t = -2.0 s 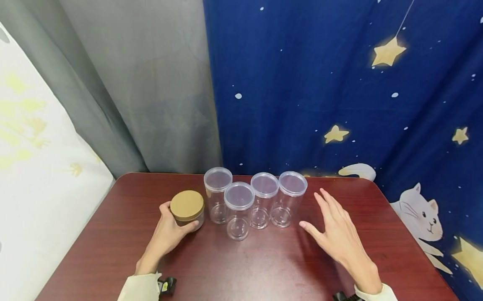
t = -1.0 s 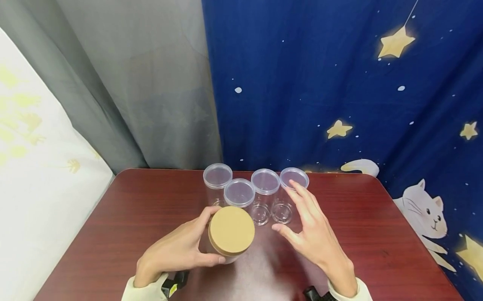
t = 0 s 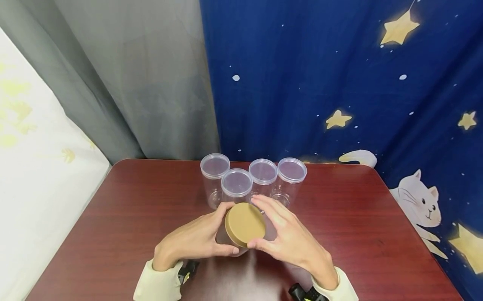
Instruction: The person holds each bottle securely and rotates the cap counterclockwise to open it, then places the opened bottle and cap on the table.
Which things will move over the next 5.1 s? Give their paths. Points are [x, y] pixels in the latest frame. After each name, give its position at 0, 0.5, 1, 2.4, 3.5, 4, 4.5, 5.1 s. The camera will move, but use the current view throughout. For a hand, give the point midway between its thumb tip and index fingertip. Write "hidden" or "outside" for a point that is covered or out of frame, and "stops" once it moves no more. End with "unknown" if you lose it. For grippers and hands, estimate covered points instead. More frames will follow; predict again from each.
short clear plastic jar: [239, 233] [245, 233] [249, 232] [248, 231] [247, 233] [248, 235] [252, 234] [253, 225]
gold screw lid: [246, 224] [253, 223] [257, 221] [256, 222] [254, 224] [255, 226] [259, 224] [261, 216]
left hand: [234, 228] [243, 230] [250, 231] [249, 230] [249, 233] [249, 235] [252, 231] [257, 227]

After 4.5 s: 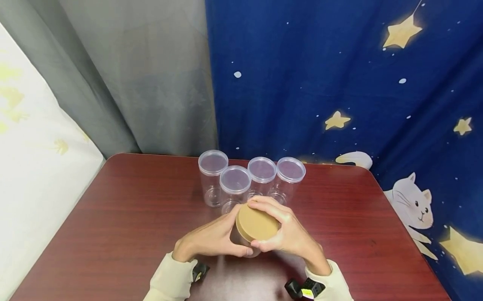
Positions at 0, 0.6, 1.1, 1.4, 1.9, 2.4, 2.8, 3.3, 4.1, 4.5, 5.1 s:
right hand: [245, 224] [247, 212] [246, 210] [244, 213] [244, 217] [243, 226] [243, 228] [250, 219] [247, 218] [245, 220] [244, 231]

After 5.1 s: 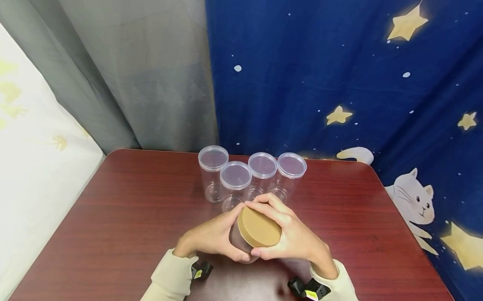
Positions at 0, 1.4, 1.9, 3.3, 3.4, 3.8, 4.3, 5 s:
short clear plastic jar: [250, 236] [248, 221] stops
gold screw lid: [260, 226] [257, 211] [256, 214] [261, 210] stops
left hand: [250, 234] [248, 221] stops
right hand: [244, 228] [244, 214] [244, 218] [250, 209] [249, 210] [248, 213] [248, 214] [251, 211]

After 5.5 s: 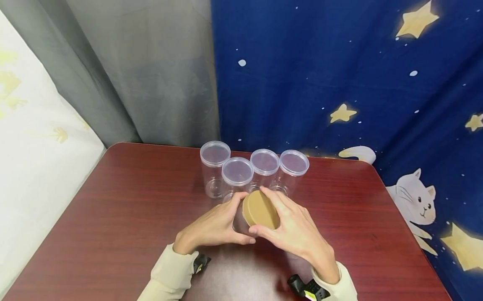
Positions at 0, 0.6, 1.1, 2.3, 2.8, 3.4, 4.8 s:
right hand: [250, 208] [250, 210] [250, 212] [250, 212] [251, 215] [249, 212] [250, 219]

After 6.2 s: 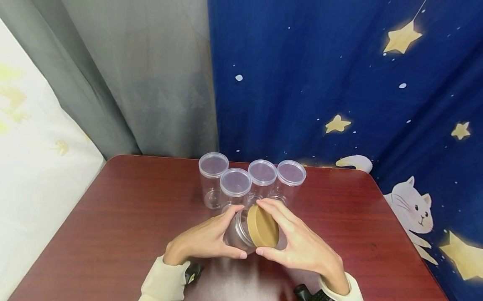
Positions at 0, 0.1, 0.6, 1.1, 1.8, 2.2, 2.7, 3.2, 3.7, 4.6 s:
short clear plastic jar: [241, 232] [241, 232] [242, 230] [223, 221] [192, 206] [186, 197] [180, 192] [174, 187] stops
gold screw lid: [263, 226] [264, 227] [276, 221] [292, 213] [310, 205] [315, 205] [314, 205] [315, 203] [313, 200] [310, 201]
left hand: [242, 231] [241, 231] [237, 232] [218, 223] [188, 209] [182, 198] [174, 193] [168, 187] [165, 188] [163, 188]
right hand: [253, 227] [254, 226] [268, 221] [285, 213] [302, 205] [311, 204] [311, 204] [309, 200] stops

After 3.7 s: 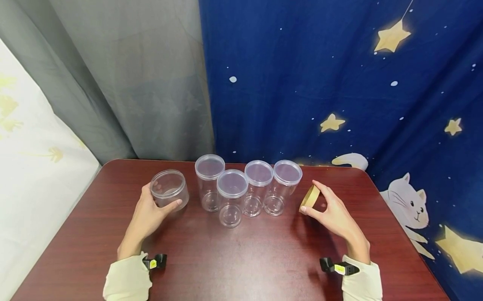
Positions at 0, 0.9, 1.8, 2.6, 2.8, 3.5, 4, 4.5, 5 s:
left hand: [161, 191] [160, 191] [158, 193] [159, 195] [158, 194] [171, 179] [197, 185] [200, 185] [201, 185]
right hand: [304, 195] [306, 198] [306, 203] [305, 205] stops

